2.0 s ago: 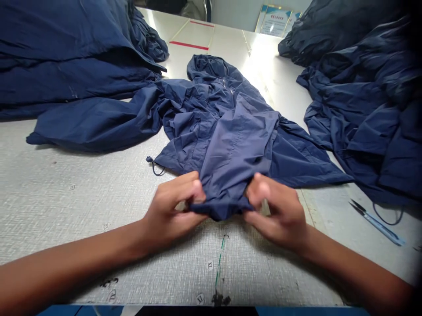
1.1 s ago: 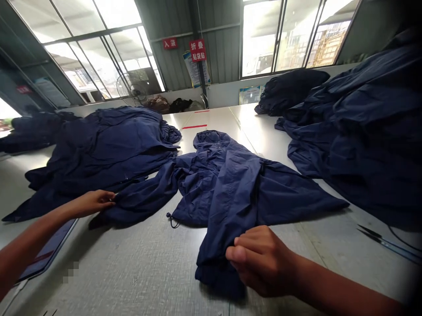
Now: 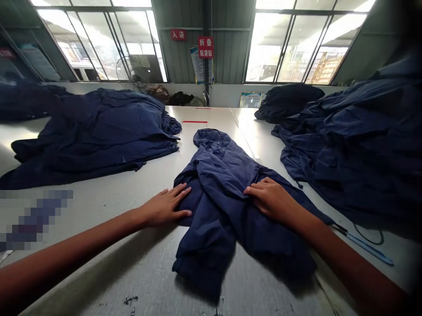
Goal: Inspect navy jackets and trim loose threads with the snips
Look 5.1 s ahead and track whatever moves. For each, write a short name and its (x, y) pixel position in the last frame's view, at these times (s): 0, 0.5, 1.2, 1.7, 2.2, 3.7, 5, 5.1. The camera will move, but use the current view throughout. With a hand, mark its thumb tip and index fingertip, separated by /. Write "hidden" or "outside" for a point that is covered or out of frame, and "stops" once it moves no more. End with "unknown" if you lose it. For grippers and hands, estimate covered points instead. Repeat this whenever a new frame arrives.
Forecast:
navy hooded jacket: (224, 193) (209, 205) (205, 194) (205, 195) (206, 195) (200, 207) (212, 180) (212, 180)
left hand: (191, 214)/(191, 190) (194, 161)/(193, 153) (194, 201)/(189, 172) (195, 205)/(193, 177) (195, 205)/(192, 177) (198, 185)/(197, 174) (221, 245)/(227, 214) (219, 234)/(221, 221)
right hand: (251, 199)/(241, 195) (206, 178)/(201, 170) (213, 190)/(212, 177) (207, 209)/(199, 192) (207, 208)/(201, 186) (200, 227)/(194, 200) (216, 194)/(213, 176) (216, 194)/(212, 176)

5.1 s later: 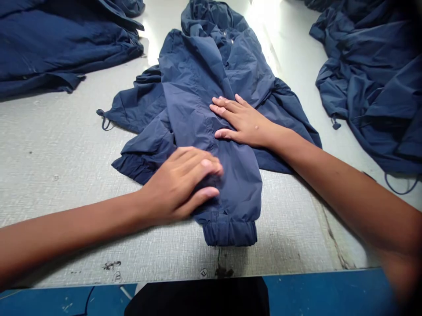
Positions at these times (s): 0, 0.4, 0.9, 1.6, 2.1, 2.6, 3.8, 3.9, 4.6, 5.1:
navy hooded jacket: (208, 110) (211, 108) (210, 97) (200, 92) (203, 90) (210, 95) (218, 100) (220, 102) (218, 100) (216, 104)
left hand: (223, 206)/(224, 181) (227, 207)/(234, 204) (210, 152)/(204, 174) (192, 159)/(179, 194) (170, 134)/(174, 172) (171, 140)/(186, 168) (157, 139)/(181, 138) (160, 146)/(183, 138) (170, 160)/(197, 154) (180, 143)/(190, 144)
right hand: (213, 136)/(206, 106) (219, 113)/(210, 103) (231, 162)/(237, 161) (204, 158)/(207, 160) (208, 148)/(199, 153) (203, 153)/(214, 169) (211, 149)/(199, 152) (211, 149)/(201, 156) (213, 153)/(197, 156) (215, 165)/(194, 148)

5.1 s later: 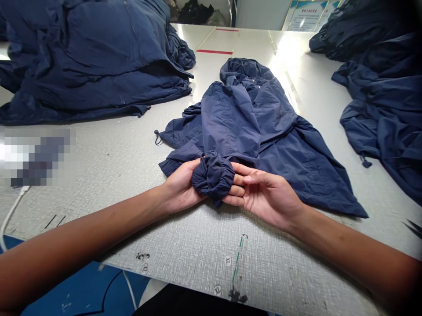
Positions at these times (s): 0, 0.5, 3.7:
left hand: (213, 161)/(221, 163) (228, 188)/(223, 183) (397, 58)/(390, 53)
right hand: (243, 182)/(227, 167) (237, 188)/(239, 188) unknown

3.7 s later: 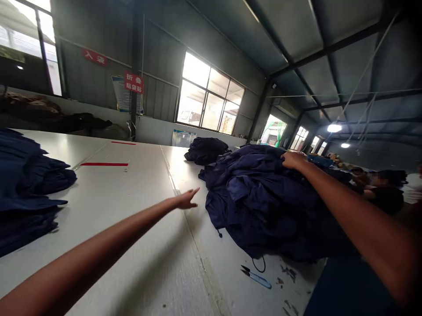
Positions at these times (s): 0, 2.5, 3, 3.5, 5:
navy hooded jacket: (264, 189) (252, 199) (252, 199) (252, 199) hidden
left hand: (202, 193)/(202, 188) (173, 223)/(171, 218) outside outside unknown
right hand: (276, 159)/(280, 155) (185, 275)/(173, 265) unknown

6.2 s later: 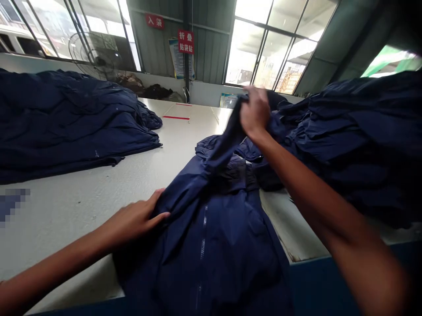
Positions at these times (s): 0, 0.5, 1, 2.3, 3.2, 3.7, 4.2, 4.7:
navy hooded jacket: (211, 219) (200, 232) (202, 197) (202, 188) (197, 185) (198, 185) (200, 186) (202, 187)
left hand: (170, 214)/(165, 192) (141, 223)/(148, 213) (167, 213)/(178, 193) (173, 152)/(173, 151) (142, 213)/(146, 192) (146, 226)/(142, 208) (162, 211)/(148, 197) (157, 198)/(165, 198)
right hand: (247, 103)/(240, 92) (200, 199)/(198, 180) (324, 143)/(339, 130) (225, 152)/(223, 151) (172, 188)/(169, 192) (165, 210)/(164, 197) (169, 207)/(173, 206) (173, 210)/(172, 202)

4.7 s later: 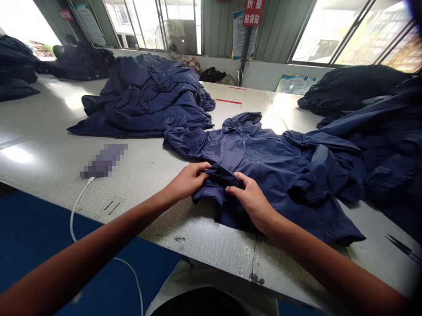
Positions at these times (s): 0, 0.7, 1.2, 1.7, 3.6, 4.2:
navy hooded jacket: (260, 176) (265, 175) (263, 175) (261, 173) (250, 169) (259, 176)
left hand: (212, 174)/(217, 175) (219, 191)/(233, 163) (215, 191)/(216, 165) (220, 189)/(221, 180) (152, 252)/(131, 265) (227, 204)/(217, 193)
right hand: (227, 190)/(225, 181) (221, 196)/(220, 191) (236, 188)/(236, 181) (233, 186)/(233, 177) (224, 200)/(227, 184) (222, 199)/(225, 180)

